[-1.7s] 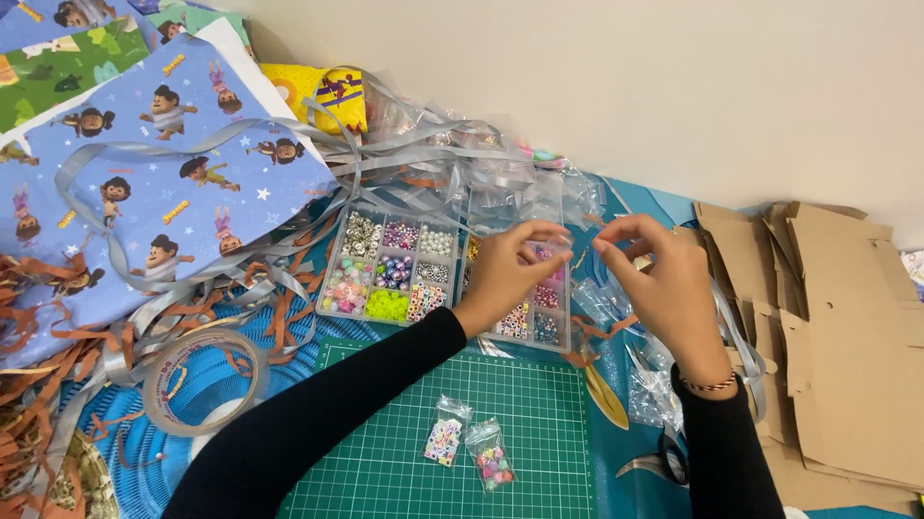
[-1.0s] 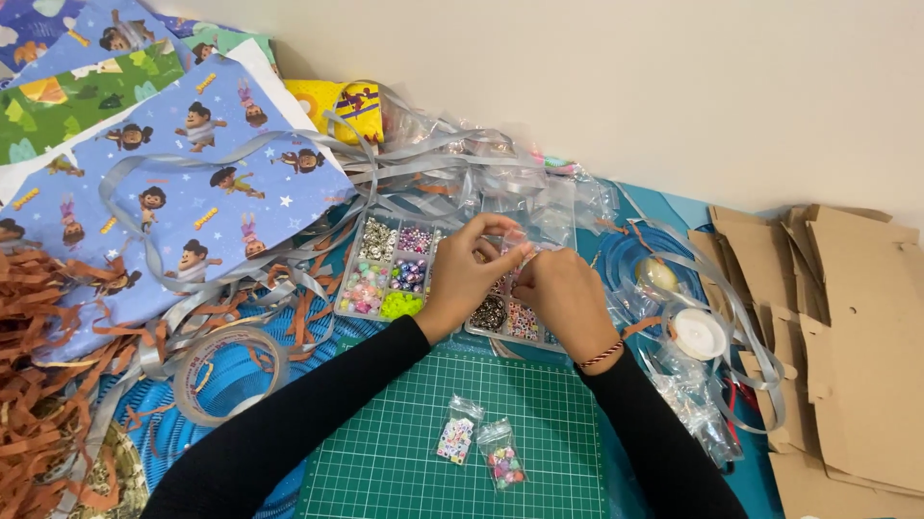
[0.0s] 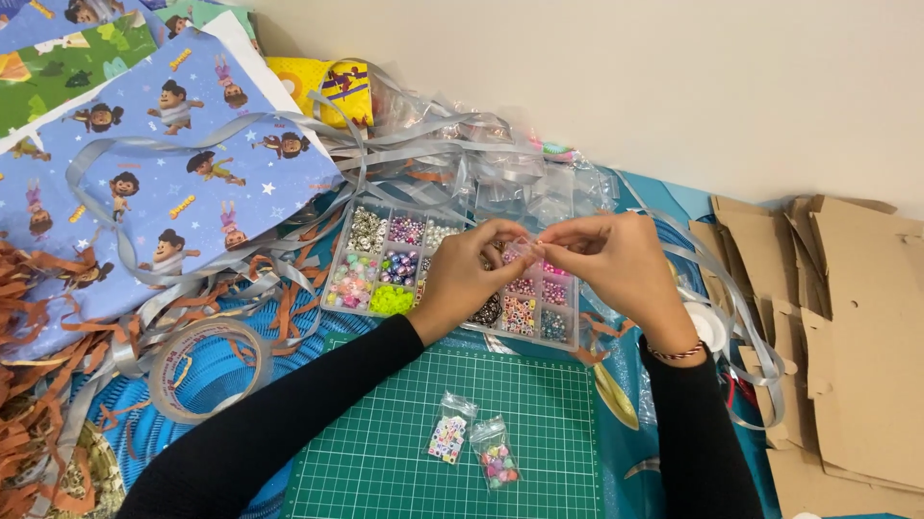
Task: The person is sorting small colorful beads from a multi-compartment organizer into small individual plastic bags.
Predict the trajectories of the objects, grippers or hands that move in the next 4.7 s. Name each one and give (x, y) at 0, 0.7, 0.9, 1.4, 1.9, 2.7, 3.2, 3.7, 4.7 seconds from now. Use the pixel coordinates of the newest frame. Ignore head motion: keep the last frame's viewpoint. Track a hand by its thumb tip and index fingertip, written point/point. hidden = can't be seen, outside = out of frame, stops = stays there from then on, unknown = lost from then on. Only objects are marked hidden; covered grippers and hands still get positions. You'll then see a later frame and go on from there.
small zip bag of pink and purple beads: (515, 254) (515, 255) (514, 254) (503, 244) (507, 246) (529, 275) (525, 271) (524, 267) (518, 265)
left hand: (526, 262)/(522, 236) (528, 265)/(524, 235) (526, 264)/(522, 234) (521, 243)/(514, 221) (525, 250)/(519, 228) (541, 293)/(547, 257) (537, 291)/(543, 254) (537, 280)/(541, 247) (537, 280)/(542, 247)
right hand: (541, 247)/(537, 240) (542, 242)/(528, 228) (541, 243)/(524, 227) (567, 284)/(562, 279) (549, 295)/(549, 292) (574, 271)/(571, 265) (555, 259)/(544, 249) (566, 259)/(558, 250) (547, 325)/(548, 321)

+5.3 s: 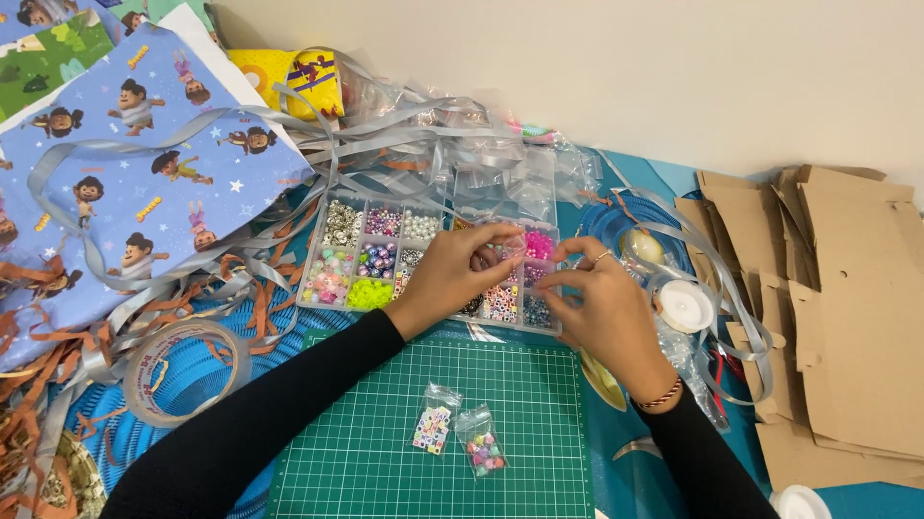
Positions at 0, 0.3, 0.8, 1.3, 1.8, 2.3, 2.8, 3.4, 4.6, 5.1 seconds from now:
right hand: (544, 299)/(541, 292) (532, 310)/(526, 305) (535, 309)/(535, 304) (558, 294)/(551, 288) (551, 315)/(539, 311) (545, 315)/(538, 305) (549, 315)/(541, 307) (540, 315)/(538, 312) (558, 247)/(546, 230) (526, 272)/(519, 264)

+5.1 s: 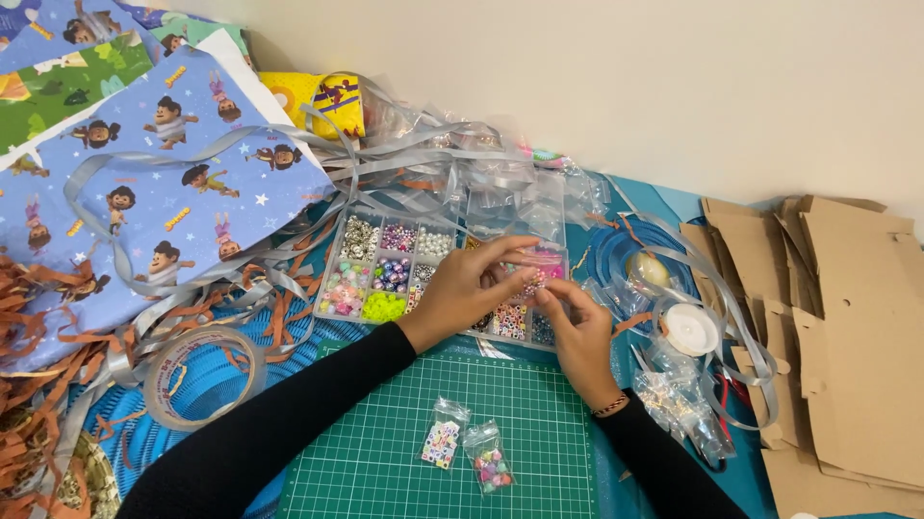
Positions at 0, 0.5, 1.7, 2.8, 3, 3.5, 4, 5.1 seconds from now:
small zip bag of pink and purple beads: (528, 280) (532, 278) (534, 291) (527, 303) (527, 308) (525, 308) (527, 307) (492, 423)
left hand: (528, 278)/(539, 243) (532, 281)/(534, 267) (535, 290)/(536, 281) (527, 298)/(532, 292) (526, 298)/(531, 294) (528, 295)/(533, 290) (528, 291)/(529, 294) (468, 410)/(474, 396)
right hand: (538, 291)/(532, 283) (536, 291)/(534, 280) (544, 280)/(541, 274) (541, 286)/(537, 286) (541, 285)/(538, 288) (540, 289)/(535, 293) (550, 286)/(539, 297) (524, 432)/(519, 384)

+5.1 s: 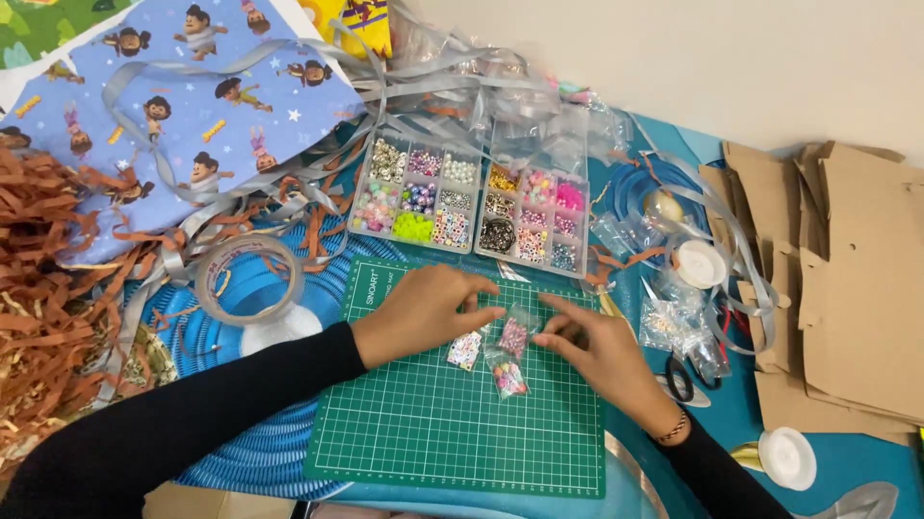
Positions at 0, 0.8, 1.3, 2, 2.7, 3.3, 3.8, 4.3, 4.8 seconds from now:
small clear zip bag: hidden hidden hidden (667, 309) (563, 228) (551, 233) (563, 236) (559, 249) (556, 253)
left hand: (491, 316)/(495, 307) (464, 359)/(493, 322) (476, 440)/(526, 391) (488, 384)/(514, 359) (578, 262)/(594, 195) (563, 269)/(583, 199) (559, 269)/(569, 225) (566, 283)/(576, 249) (560, 287)/(580, 244)
right hand: (539, 342)/(536, 301) (524, 377)/(516, 318) (565, 359)/(550, 311) (671, 306)/(672, 299) (562, 226)/(552, 225) (565, 223)/(551, 203) (629, 244)/(567, 242) (610, 265)/(568, 271) (596, 266)/(563, 273)

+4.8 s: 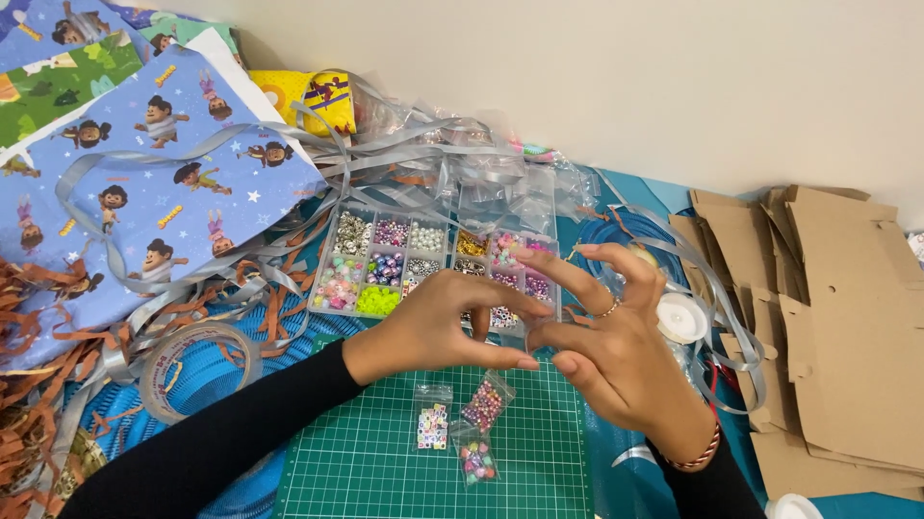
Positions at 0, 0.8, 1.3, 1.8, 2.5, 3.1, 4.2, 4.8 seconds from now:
small clear zip bag: (520, 333) (498, 302) (509, 302) (523, 281) (536, 303) (531, 307) (518, 283) (518, 283)
left hand: (528, 367)/(547, 318) (516, 312)/(524, 303) (519, 331)/(524, 286) (538, 297)/(539, 259) (550, 322)/(549, 287) (546, 324)/(545, 296) (537, 291)/(540, 259) (537, 293)/(538, 264)
right hand: (555, 356)/(529, 353) (578, 290)/(571, 291) (539, 329)/(536, 317) (551, 318)/(540, 307) (567, 300)/(558, 284) (558, 314)/(545, 293) (544, 319)/(531, 315) (526, 325)/(530, 323)

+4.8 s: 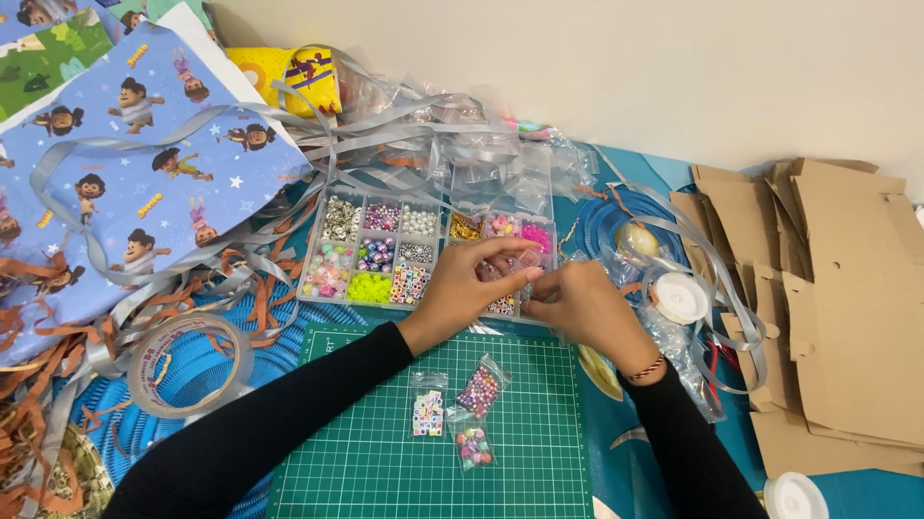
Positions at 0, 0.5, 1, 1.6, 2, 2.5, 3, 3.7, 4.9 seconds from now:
small clear zip bag: (514, 265) (522, 274) (528, 290) (525, 290) (519, 276) (518, 275) (518, 273) (528, 293) (522, 273)
left hand: (533, 274)/(534, 244) (538, 289)/(541, 255) (542, 308)/(540, 276) (541, 309)/(540, 275) (541, 287)/(544, 259) (536, 283)/(538, 255) (536, 283)/(536, 254) (540, 311)/(538, 277) (534, 279)/(536, 253)
right hand: (524, 308)/(527, 305) (572, 276)/(564, 266) (556, 287)/(546, 271) (553, 287)/(537, 273) (562, 281)/(559, 292) (537, 315)/(541, 310) (538, 303)/(536, 300) (561, 292)/(549, 274) (565, 284)/(551, 278)

